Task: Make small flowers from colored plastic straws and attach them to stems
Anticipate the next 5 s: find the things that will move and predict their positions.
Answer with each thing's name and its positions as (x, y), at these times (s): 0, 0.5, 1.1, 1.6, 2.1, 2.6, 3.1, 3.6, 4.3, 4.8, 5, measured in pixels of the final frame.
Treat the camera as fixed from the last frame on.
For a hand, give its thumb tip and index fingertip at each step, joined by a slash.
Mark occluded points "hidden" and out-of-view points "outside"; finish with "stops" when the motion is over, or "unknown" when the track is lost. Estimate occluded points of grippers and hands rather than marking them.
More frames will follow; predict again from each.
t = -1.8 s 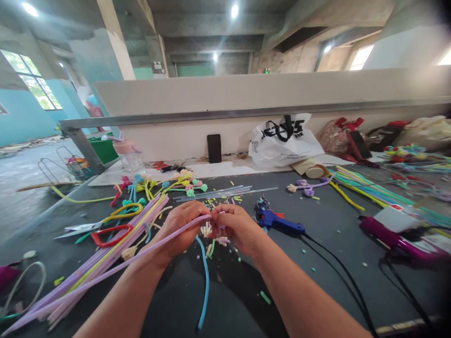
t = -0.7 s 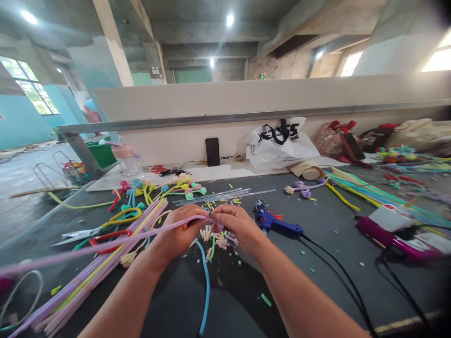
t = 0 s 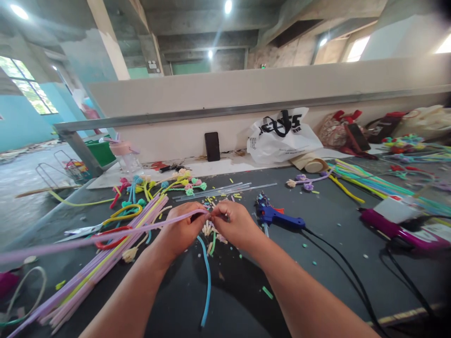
left hand: (209, 214)/(209, 219) (209, 217)/(204, 223) (205, 215)/(210, 220) (205, 215)/(206, 219) (203, 219)/(201, 223) (207, 216)/(209, 219) (204, 221)/(200, 225) (207, 219)/(210, 223) (201, 225)/(197, 230) (208, 221)/(208, 224) (208, 220)/(210, 223)
right hand: (214, 219)/(213, 224) (211, 219)/(208, 222) (212, 215)/(213, 219) (212, 217)/(210, 221) (211, 221)/(206, 225) (208, 218)/(209, 222) (210, 223)/(207, 229) (210, 216)/(208, 228) (208, 226)/(209, 233) (211, 225)/(209, 234) (212, 226)/(210, 234)

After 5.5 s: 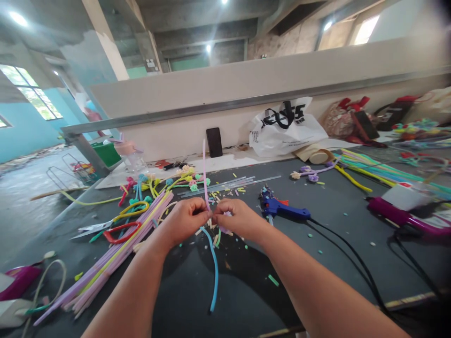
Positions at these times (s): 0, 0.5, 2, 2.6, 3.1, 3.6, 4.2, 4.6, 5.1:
left hand: (210, 213)/(209, 219) (211, 211)/(211, 216) (212, 212)/(210, 219) (210, 217)/(202, 223) (213, 210)/(211, 215) (212, 216)/(208, 220) (210, 219)/(203, 223) (213, 214)/(211, 218) (206, 222)/(204, 224)

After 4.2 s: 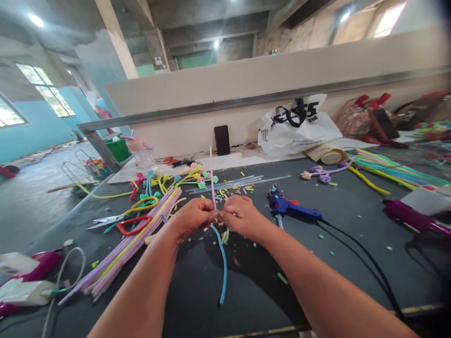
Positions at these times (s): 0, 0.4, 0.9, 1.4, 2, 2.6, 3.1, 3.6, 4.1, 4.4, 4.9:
purple straw flower with long purple stems: (214, 205) (219, 202) (213, 208) (217, 202) (214, 208) (249, 197) (258, 181) (238, 190) (212, 187) (224, 196) (230, 202)
left hand: (220, 216)/(213, 219) (224, 211)/(221, 214) (216, 219)/(214, 220) (224, 209)/(218, 216) (222, 218)/(217, 220) (244, 191)/(244, 197) (254, 180)/(250, 196) (245, 193)/(245, 200) (215, 184)/(212, 189) (227, 191)/(225, 198) (234, 199)/(233, 205)
right hand: (222, 211)/(223, 223) (225, 216)/(223, 226) (222, 220)/(225, 228) (227, 210)/(228, 220) (224, 216)/(226, 223) (248, 202)/(236, 190) (259, 178)/(249, 176) (240, 191)/(234, 173) (236, 191)/(225, 184) (234, 192)/(231, 189) (232, 193)/(234, 196)

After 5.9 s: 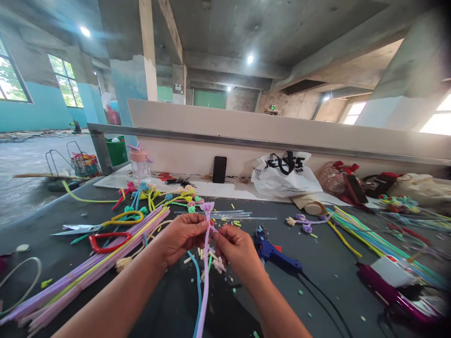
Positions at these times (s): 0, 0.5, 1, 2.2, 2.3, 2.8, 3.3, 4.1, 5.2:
purple straw flower with long purple stems: (209, 225) (194, 220) (185, 208) (174, 209) (175, 209) (195, 222) (198, 228) (199, 230) (199, 225)
blue stem with pink flower: (199, 291) (199, 291) (199, 291) (219, 302) (220, 291) (192, 269) (179, 275) (180, 263) (177, 257)
left hand: (211, 223)/(210, 228) (202, 215)/(197, 220) (190, 201)/(185, 205) (176, 205)/(173, 209) (178, 206)/(175, 210) (198, 220)/(196, 223) (201, 225)/(198, 228) (204, 226)/(202, 224) (203, 224)/(202, 225)
right hand: (212, 232)/(219, 245) (210, 235)/(210, 238) (221, 228)/(218, 230) (191, 250)/(186, 254) (189, 252)/(186, 254) (201, 224)/(204, 228) (199, 226)/(203, 231) (206, 232)/(206, 237) (203, 225)/(206, 212)

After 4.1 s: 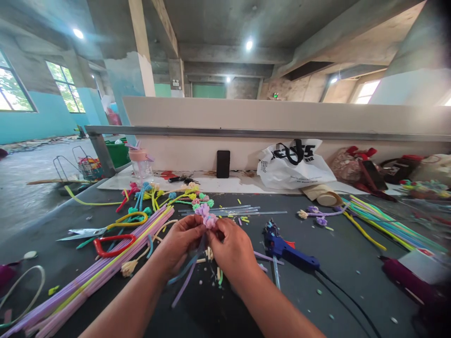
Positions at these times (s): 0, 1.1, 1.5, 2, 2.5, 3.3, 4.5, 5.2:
blue stem with pink flower: (185, 269) (182, 263) (184, 259) (184, 261) (184, 261) (187, 260) (201, 236) (196, 231)
right hand: (212, 232)/(212, 237) (207, 226)/(210, 210) (209, 223)/(212, 214) (208, 225)/(212, 215) (206, 228)/(210, 212) (208, 226)/(211, 227) (208, 229)/(211, 229) (210, 224)/(216, 227)

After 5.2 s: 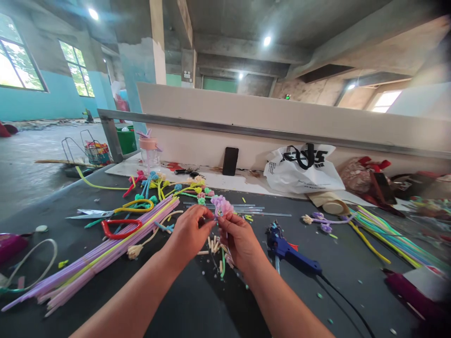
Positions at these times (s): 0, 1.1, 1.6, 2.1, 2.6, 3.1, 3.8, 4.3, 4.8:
blue stem with pink flower: (204, 223) (217, 216) (221, 214) (220, 213) (214, 208) (220, 212) (217, 211) (219, 219) (220, 218)
left hand: (212, 221)/(213, 222) (213, 218)/(215, 219) (214, 219)/(218, 219) (213, 219)/(216, 218) (208, 214)/(212, 215) (218, 219)/(215, 220) (217, 218)/(215, 219) (221, 222)/(217, 226) (215, 224)/(216, 228)
right hand: (219, 219)/(224, 222) (218, 220)/(221, 222) (219, 218)/(223, 223) (218, 218)/(218, 227) (215, 220)/(212, 216) (220, 219)/(220, 221) (216, 221)/(220, 219) (217, 222)/(223, 220) (217, 222)/(219, 221)

